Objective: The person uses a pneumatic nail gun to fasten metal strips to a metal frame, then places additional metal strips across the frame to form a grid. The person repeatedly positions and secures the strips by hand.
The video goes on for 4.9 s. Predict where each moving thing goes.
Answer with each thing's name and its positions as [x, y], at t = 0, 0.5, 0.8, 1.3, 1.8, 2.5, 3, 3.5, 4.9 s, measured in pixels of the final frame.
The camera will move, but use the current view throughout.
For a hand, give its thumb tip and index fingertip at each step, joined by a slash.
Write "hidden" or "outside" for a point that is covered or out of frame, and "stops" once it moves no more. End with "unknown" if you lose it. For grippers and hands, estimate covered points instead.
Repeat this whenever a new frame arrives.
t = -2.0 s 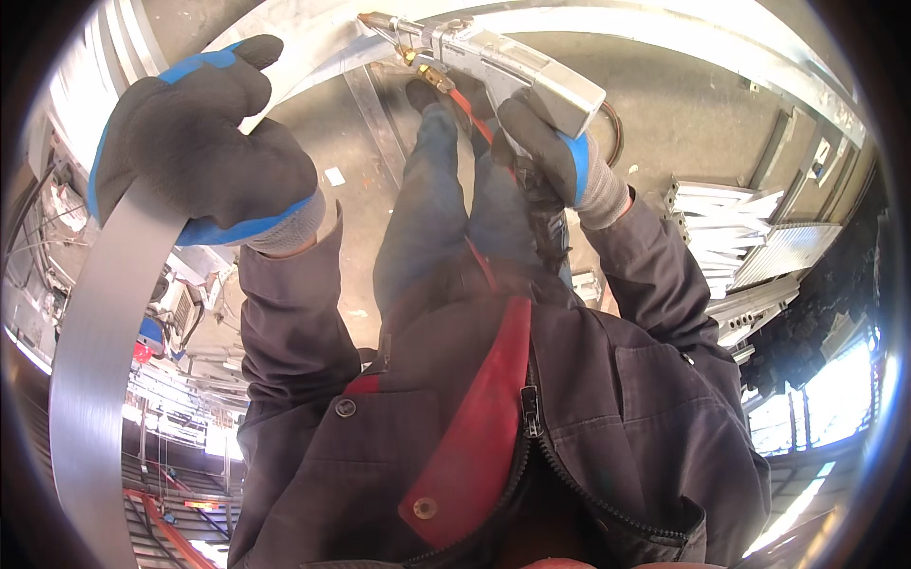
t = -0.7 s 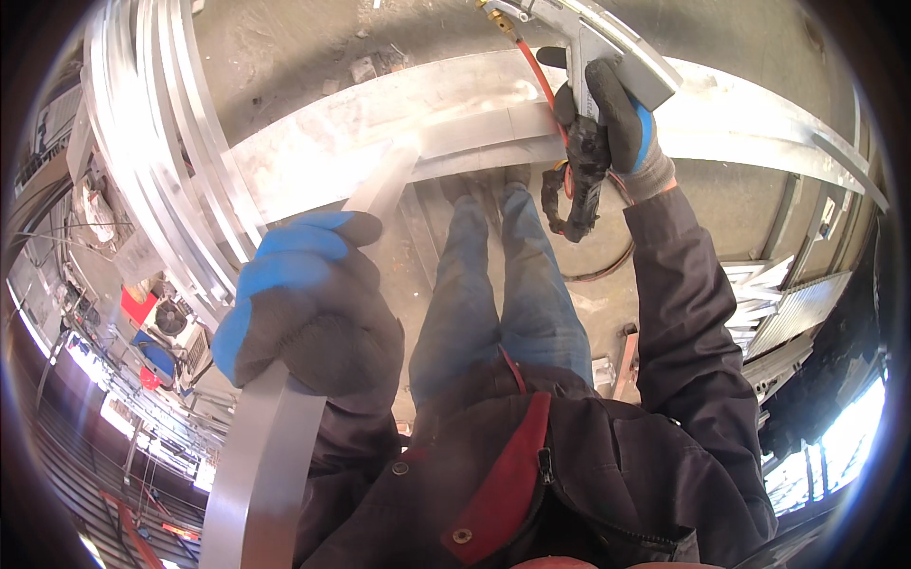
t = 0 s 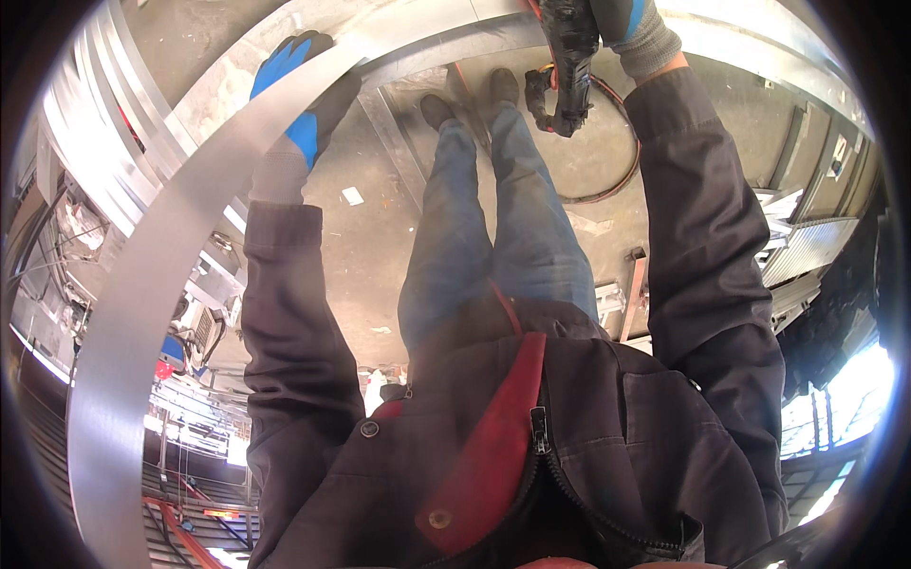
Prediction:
silver welding gun with red hose: [569, 21] [567, 12] [567, 7] [564, 4] [561, 0] outside outside [619, 56] [543, 132]
rectangular aluminum tube frame: [149, 263] [147, 266] [167, 268] [178, 265] [184, 272] [179, 283] [175, 297] [147, 263] hidden
left hand: [344, 77]/[333, 47] [361, 72]/[343, 52] [353, 71]/[333, 49] [365, 75]/[351, 53] [357, 76]/[345, 50] [342, 109]/[282, 50] unknown
right hand: outside outside outside outside outside outside outside [619, 99]/[589, 117] [567, 159]/[525, 146]

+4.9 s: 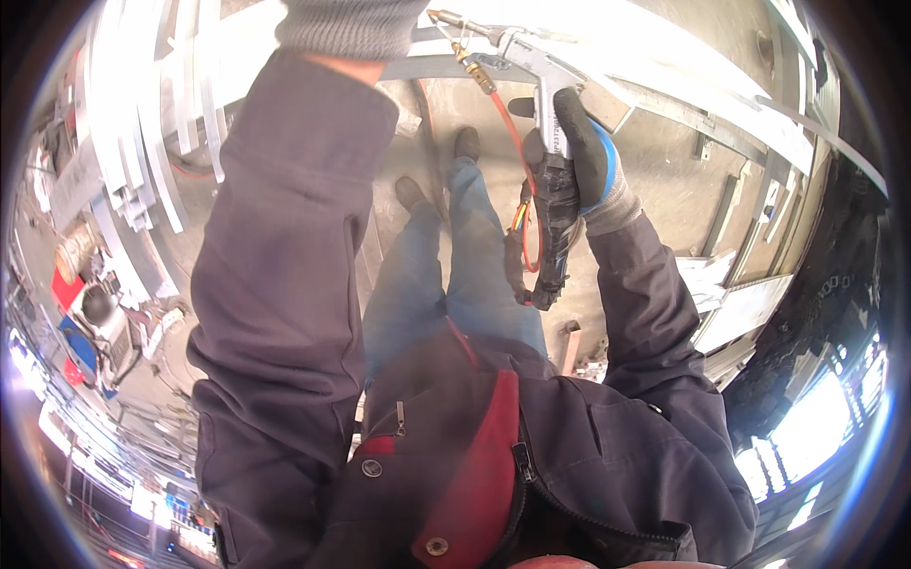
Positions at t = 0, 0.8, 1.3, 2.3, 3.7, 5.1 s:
silver welding gun with red hose: [544, 83] [543, 64] [545, 63] [546, 71] [662, 134] [367, 114]
right hand: [566, 91]/[520, 108] [528, 115]/[520, 80] [544, 78]/[514, 89] [538, 103]/[518, 94] [648, 194]/[624, 157] [363, 185]/[403, 159]

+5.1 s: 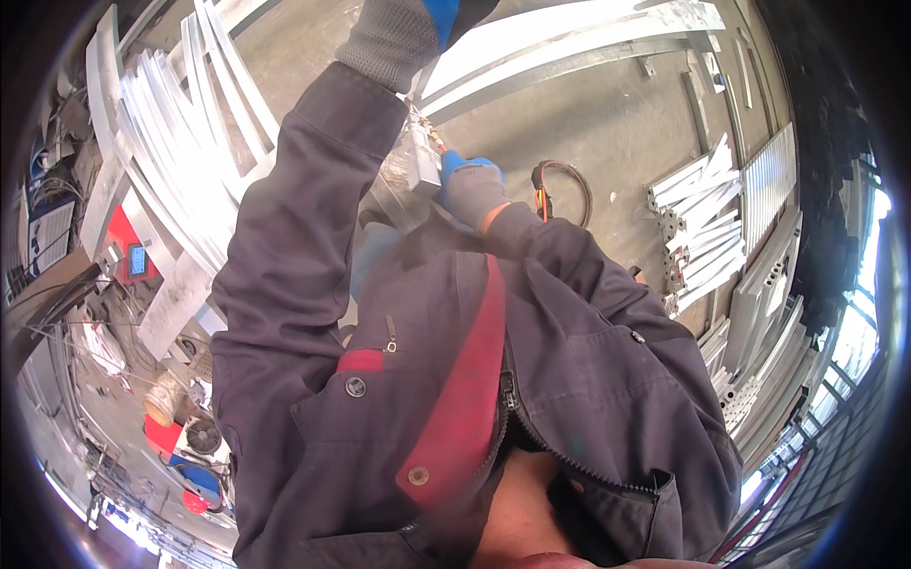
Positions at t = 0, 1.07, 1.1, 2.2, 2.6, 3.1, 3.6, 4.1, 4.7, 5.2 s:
silver welding gun with red hose: [423, 154] [410, 158] [410, 157] [401, 153] [400, 152] [402, 155] [433, 171] [595, 139] [687, 134] [709, 78]
rectangular aluminum tube frame: hidden hidden hidden hidden hidden hidden [422, 49] outside [240, 18] [159, 129]
left hand: outside outside outside outside outside outside outside outside [406, 24]/[395, 31] [346, 59]/[325, 60]
right hand: [439, 190]/[453, 169] [424, 181]/[437, 160] [424, 180]/[437, 161] [414, 181]/[429, 163] [415, 185]/[433, 166] [422, 189]/[434, 171] [439, 217]/[462, 190] [583, 154]/[587, 154] [684, 138]/[674, 152] [706, 82]/[697, 88]

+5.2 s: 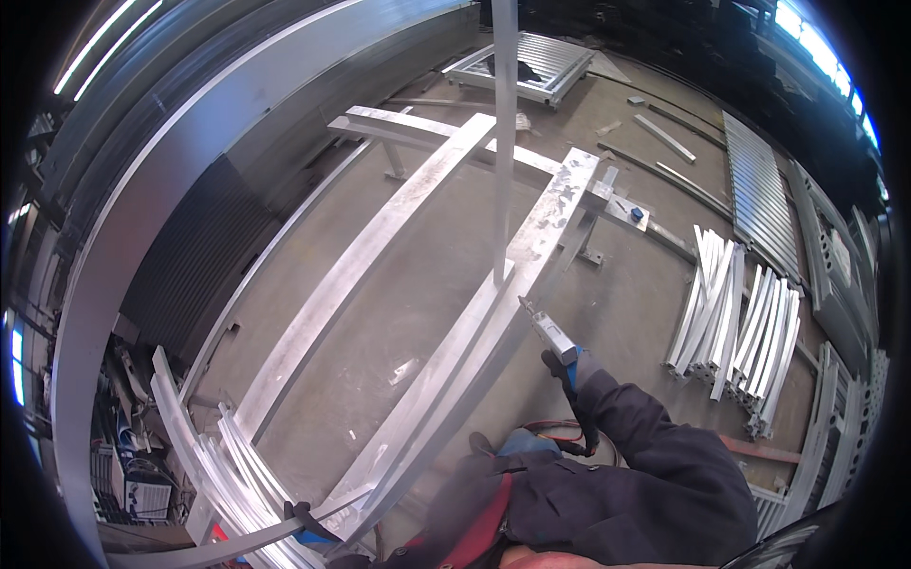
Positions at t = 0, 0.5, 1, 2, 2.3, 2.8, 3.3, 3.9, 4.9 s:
silver welding gun with red hose: [555, 339] [530, 311] [496, 312] [498, 303] [497, 300] [497, 299] [498, 299] [506, 299] [513, 188]
rectangular aluminum tube frame: [228, 548] [248, 544] [269, 555] [283, 554] [284, 553] [282, 555] [282, 556] [280, 558] [294, 567]
left hand: [297, 508]/[291, 504] [281, 517]/[270, 509] [273, 533]/[267, 528] [274, 539]/[269, 534] stops
right hand: [546, 357]/[554, 358] [546, 339]/[551, 320] [519, 331]/[529, 321] [519, 328]/[530, 309] [518, 328]/[532, 306] [521, 324]/[533, 307] [519, 328]/[534, 309] [533, 324]/[542, 307] [523, 192]/[527, 194]

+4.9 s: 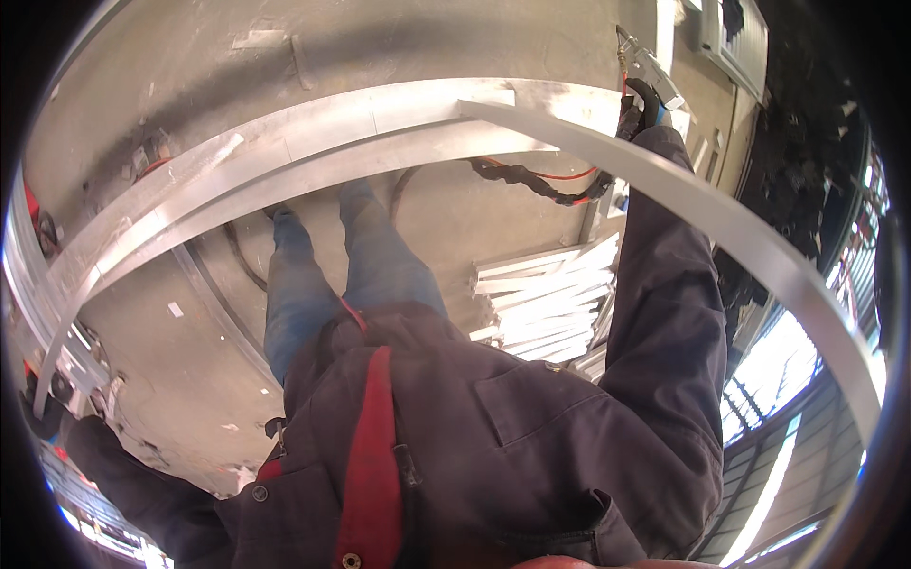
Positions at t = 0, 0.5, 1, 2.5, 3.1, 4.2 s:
silver welding gun with red hose: [648, 78] [598, 49] [598, 54] stops
rectangular aluminum tube frame: [41, 389] [48, 389] hidden outside [266, 11] [257, 80]
right hand: [637, 85]/[632, 86] [590, 52]/[594, 55] [592, 89]/[581, 85] [490, 80]/[494, 107] [477, 78]/[494, 98] [514, 172]/[519, 175]

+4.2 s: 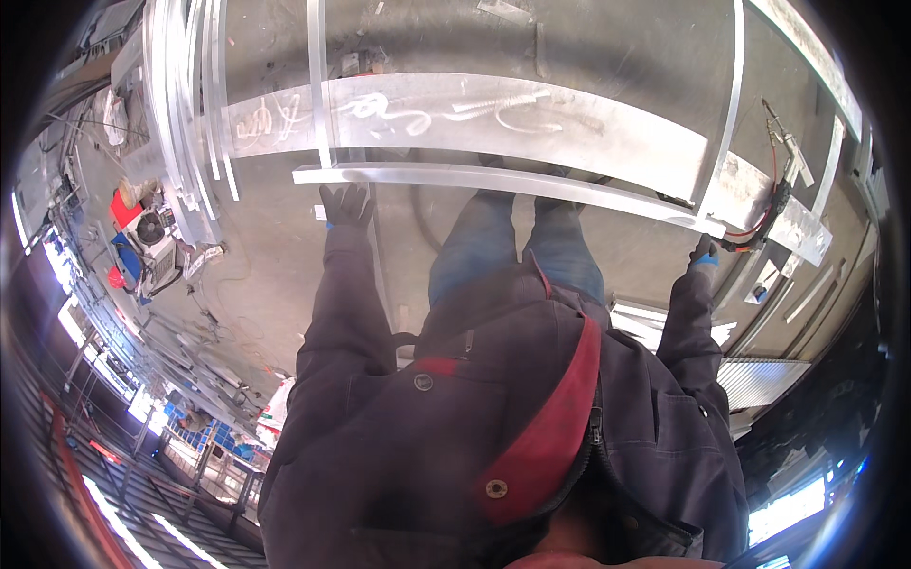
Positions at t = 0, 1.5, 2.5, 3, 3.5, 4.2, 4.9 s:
rectangular aluminum tube frame: [520, 50] outside [533, 4] outside stops
square aluminum tube: [208, 71] [208, 71] [208, 71] [208, 71] [208, 71] [252, 29] outside
square aluminum tube: [219, 78] [219, 78] [219, 78] [219, 78] [219, 78] [239, 33] outside
left hand: [322, 191]/[339, 187] [320, 122]/[312, 113] [352, 148]/[328, 138] [440, 266]/[434, 263] [266, 186]/[266, 178] [250, 133]/[235, 131] [297, 134]/[298, 123]
right hand: [704, 230]/[703, 235] [701, 183]/[715, 185] [710, 175]/[711, 179] [657, 157]/[662, 140] [603, 191]/[615, 175] [506, 244]/[522, 230] [304, 228]/[330, 171]

